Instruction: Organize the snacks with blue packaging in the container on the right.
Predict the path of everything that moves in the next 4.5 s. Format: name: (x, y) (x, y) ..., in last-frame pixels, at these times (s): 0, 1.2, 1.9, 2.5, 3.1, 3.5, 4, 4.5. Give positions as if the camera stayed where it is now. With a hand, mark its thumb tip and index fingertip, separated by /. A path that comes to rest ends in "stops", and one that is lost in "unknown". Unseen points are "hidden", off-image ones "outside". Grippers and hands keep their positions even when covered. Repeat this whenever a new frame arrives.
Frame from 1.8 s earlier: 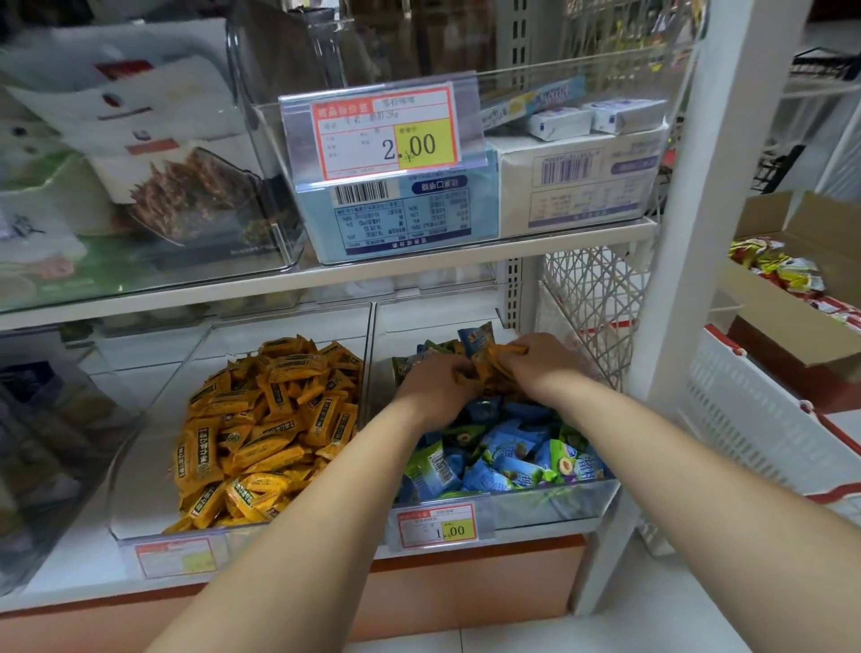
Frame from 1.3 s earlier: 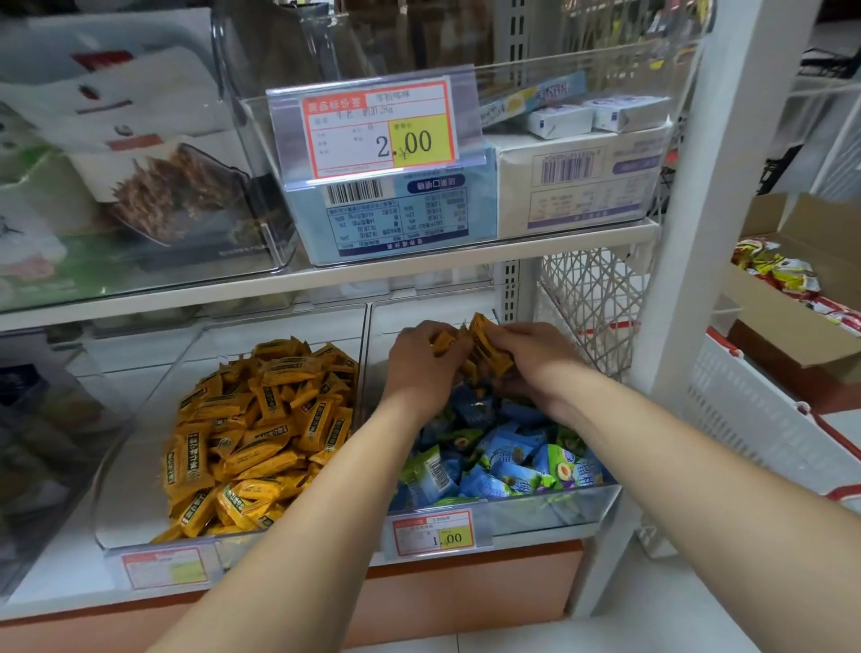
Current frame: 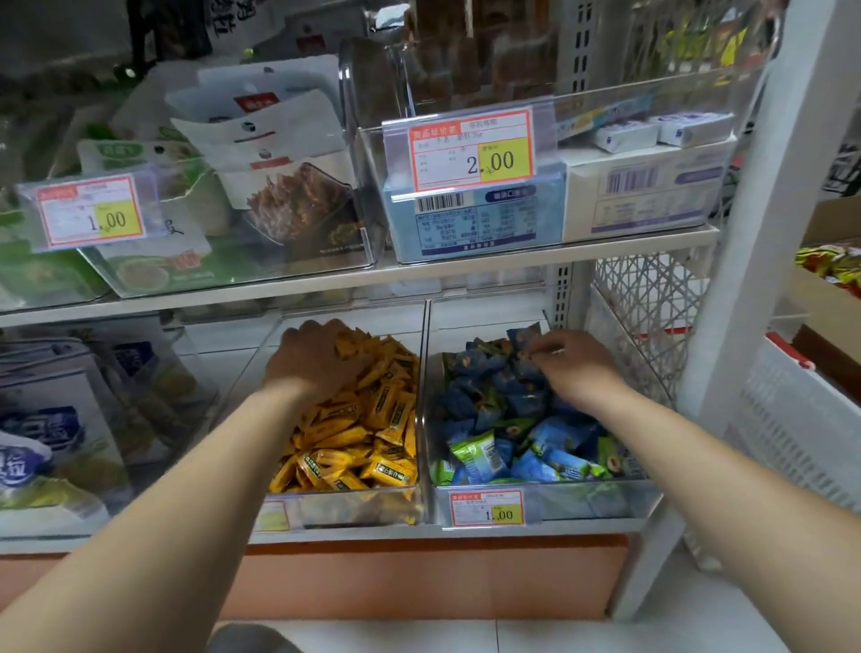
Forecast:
bunch of orange snack packets: hidden (522, 379) (550, 354) (539, 395) (524, 358) (470, 348) hidden hidden
left hand: (373, 356)/(348, 337) (518, 409)/(500, 381) (485, 366)/(493, 357) (495, 408)/(491, 394) (518, 338)/(520, 344) (484, 340)/(472, 333) (407, 327)/(388, 297) (443, 394)/(431, 342)
right hand: (534, 352)/(520, 351) (530, 384)/(527, 394) (554, 321)/(543, 322) (538, 366)/(532, 367) (529, 351)/(536, 341) (511, 343)/(511, 327) (545, 336)/(530, 324) (506, 349)/(510, 337)

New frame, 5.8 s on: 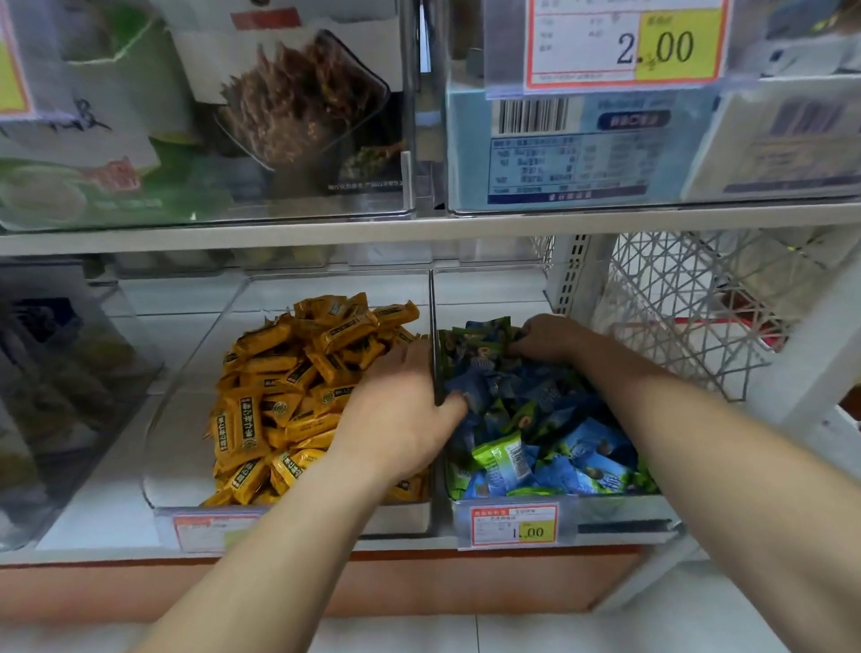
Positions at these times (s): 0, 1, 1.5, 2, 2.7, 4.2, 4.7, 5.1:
bunch of orange snack packets: hidden (492, 319) (541, 366) (521, 348) (513, 314) hidden hidden hidden
heap of blue and green snack packets: (531, 420) (531, 420) (531, 420) (531, 420) (531, 420) (540, 426) (545, 430) (545, 409)
left hand: (461, 388)/(443, 355) (463, 381)/(439, 348) (542, 402)/(507, 347) (547, 373)/(512, 341) (533, 327)/(514, 306) (453, 390)/(436, 341) stops
right hand: (505, 351)/(528, 354) (483, 344)/(481, 341) (539, 359)/(526, 350) (545, 346)/(532, 344) (570, 305)/(555, 289) (473, 437)/(452, 381) (478, 394)/(474, 370) (482, 465)/(471, 358)

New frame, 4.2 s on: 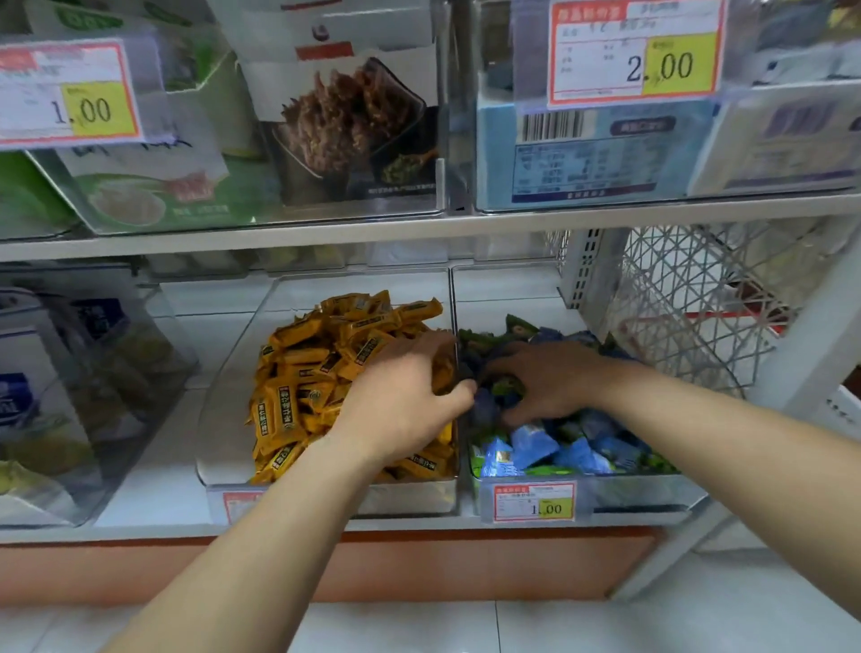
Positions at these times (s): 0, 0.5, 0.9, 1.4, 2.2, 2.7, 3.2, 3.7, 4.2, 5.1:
pair of orange snack packets: hidden hidden hidden (521, 386) (527, 393) (535, 402) (542, 323) (534, 330) (479, 309) hidden
heap of blue and green snack packets: (558, 411) (563, 412) (562, 396) (562, 406) (573, 409) (570, 402) (591, 428) (591, 428) (591, 428) (554, 392)
left hand: (476, 377)/(459, 333) (476, 378)/(456, 333) (478, 379)/(460, 335) (476, 381)/(458, 337) (475, 381)/(458, 336) (481, 382)/(459, 336) (501, 359)/(472, 303) (508, 333)/(514, 309) (494, 315)/(493, 292) (484, 381)/(467, 339)
right hand: (494, 423)/(472, 373) (499, 381)/(493, 361) (502, 450)/(489, 352) (493, 366)/(489, 348) (529, 404)/(507, 383) (549, 404)/(544, 398) (528, 326)/(523, 315) (523, 319)/(531, 311) (509, 314)/(504, 321) (512, 418)/(497, 404)

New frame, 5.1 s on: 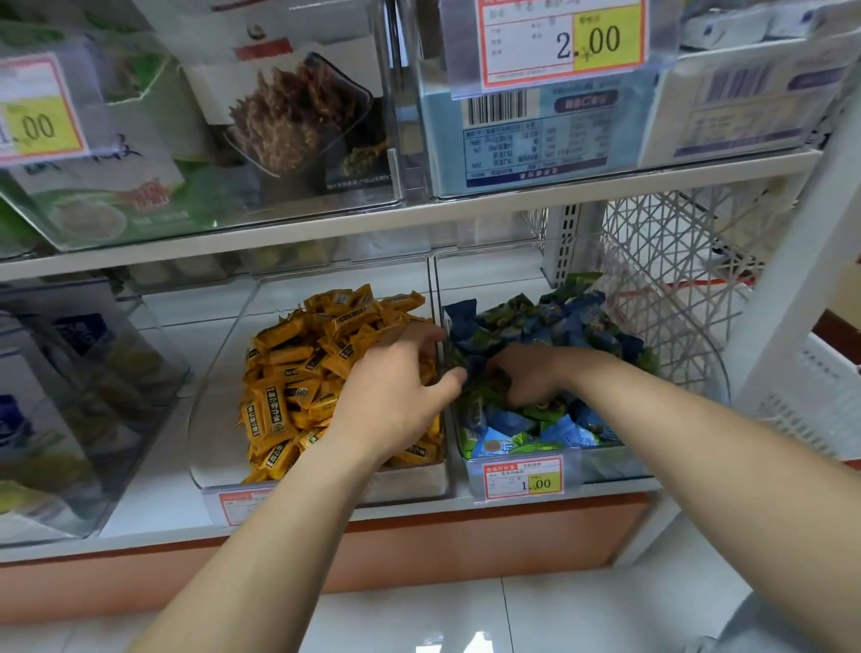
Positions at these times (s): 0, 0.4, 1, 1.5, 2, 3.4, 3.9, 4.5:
orange snack packet: hidden (507, 378) (471, 325) (408, 300) hidden hidden hidden hidden
heap of blue and green snack packets: (538, 370) (550, 388) (550, 388) (550, 388) (549, 357) (559, 369) (551, 362) (552, 366)
left hand: (464, 365)/(445, 325) (468, 365)/(445, 325) (470, 325)/(463, 308) (426, 328)/(409, 300) (539, 352)/(472, 345) (504, 334)/(516, 327) (525, 353)/(526, 344) (467, 329)/(461, 313)
right hand: (500, 399)/(484, 387) (494, 360)/(498, 344) (502, 339)/(508, 326) (539, 319)/(539, 300) (536, 346)/(550, 330) (578, 322)/(572, 309) (560, 382)/(568, 368) (599, 389)/(621, 356)

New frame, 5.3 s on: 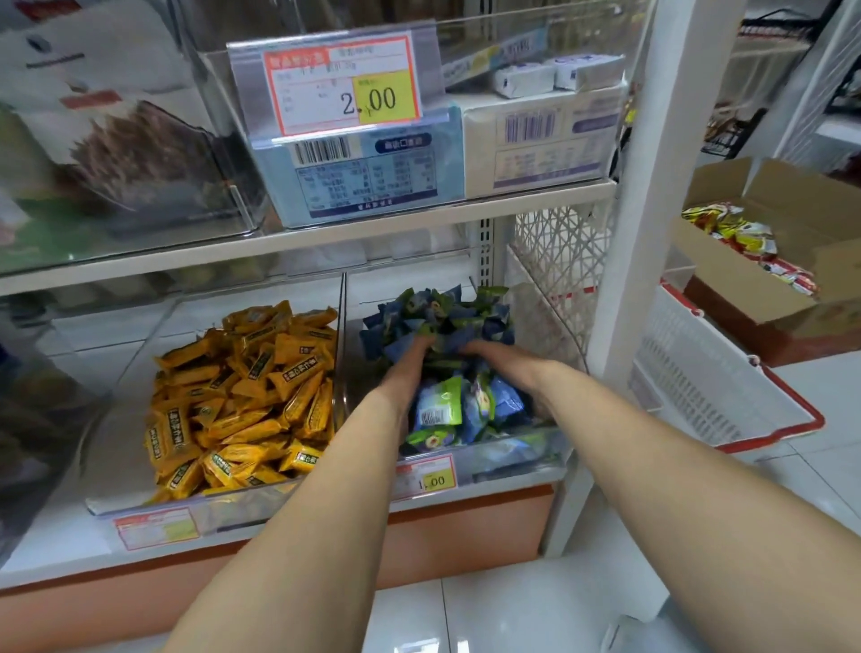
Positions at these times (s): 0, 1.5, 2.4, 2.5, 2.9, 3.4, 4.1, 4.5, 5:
orange snack packet: hidden hidden hidden hidden hidden hidden (454, 303) (261, 319) hidden
heap of blue and green snack packets: (451, 364) (459, 371) (458, 357) (458, 357) (463, 375) (454, 388) (442, 390) (437, 384) (446, 371)
left hand: (439, 335)/(453, 358) (428, 295)/(388, 313) (398, 281)/(422, 295) (405, 284)/(425, 294) (439, 328)/(424, 317) (429, 308)/(439, 305) (445, 284)/(447, 283) (268, 317)/(271, 309) (445, 428)/(440, 428)
right hand: (457, 348)/(462, 368) (433, 295)/(470, 304) (458, 269)/(449, 290) (457, 266)/(448, 289) (466, 294)/(488, 292) (469, 385)/(487, 379) (455, 360)/(457, 323) (449, 356)/(452, 330) (461, 436)/(448, 444)

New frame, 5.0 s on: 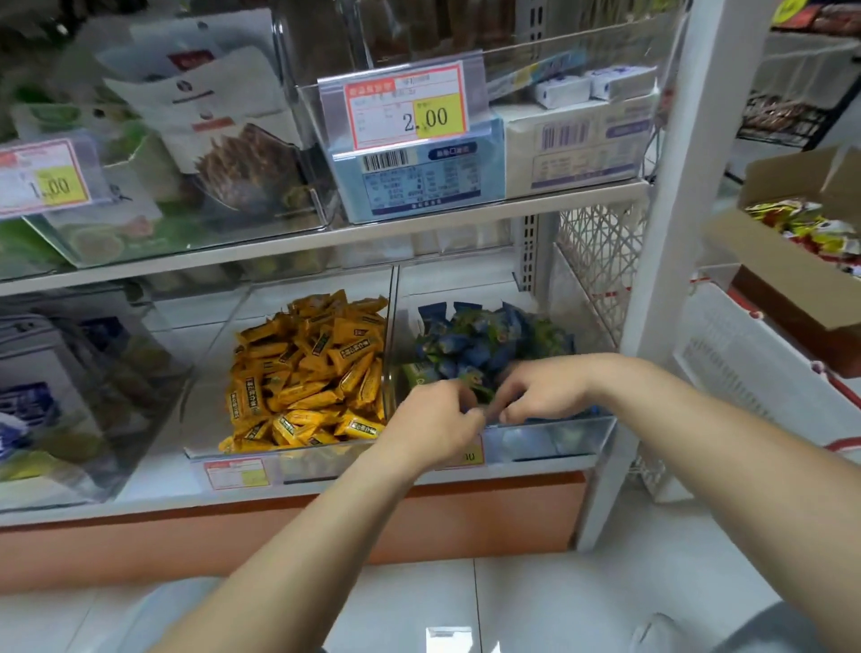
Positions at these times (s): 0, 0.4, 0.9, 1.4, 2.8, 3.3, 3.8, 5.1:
heap of blue and green snack packets: (484, 357) (490, 357) (493, 348) (493, 346) (494, 356) (495, 364) (483, 345) (462, 363)
left hand: (482, 408)/(477, 409) (490, 429)/(486, 390) (477, 367)/(472, 351) (501, 397)/(481, 396) (471, 320)/(471, 338) (446, 300)/(465, 319) (402, 363)/(382, 329) (278, 383)/(278, 351)
right hand: (496, 417)/(484, 424) (507, 366)/(500, 356) (509, 409)/(491, 389) (493, 414)/(505, 423) (478, 322)/(480, 338) (496, 286)/(487, 311) (429, 422)/(427, 395) (321, 355)/(340, 338)

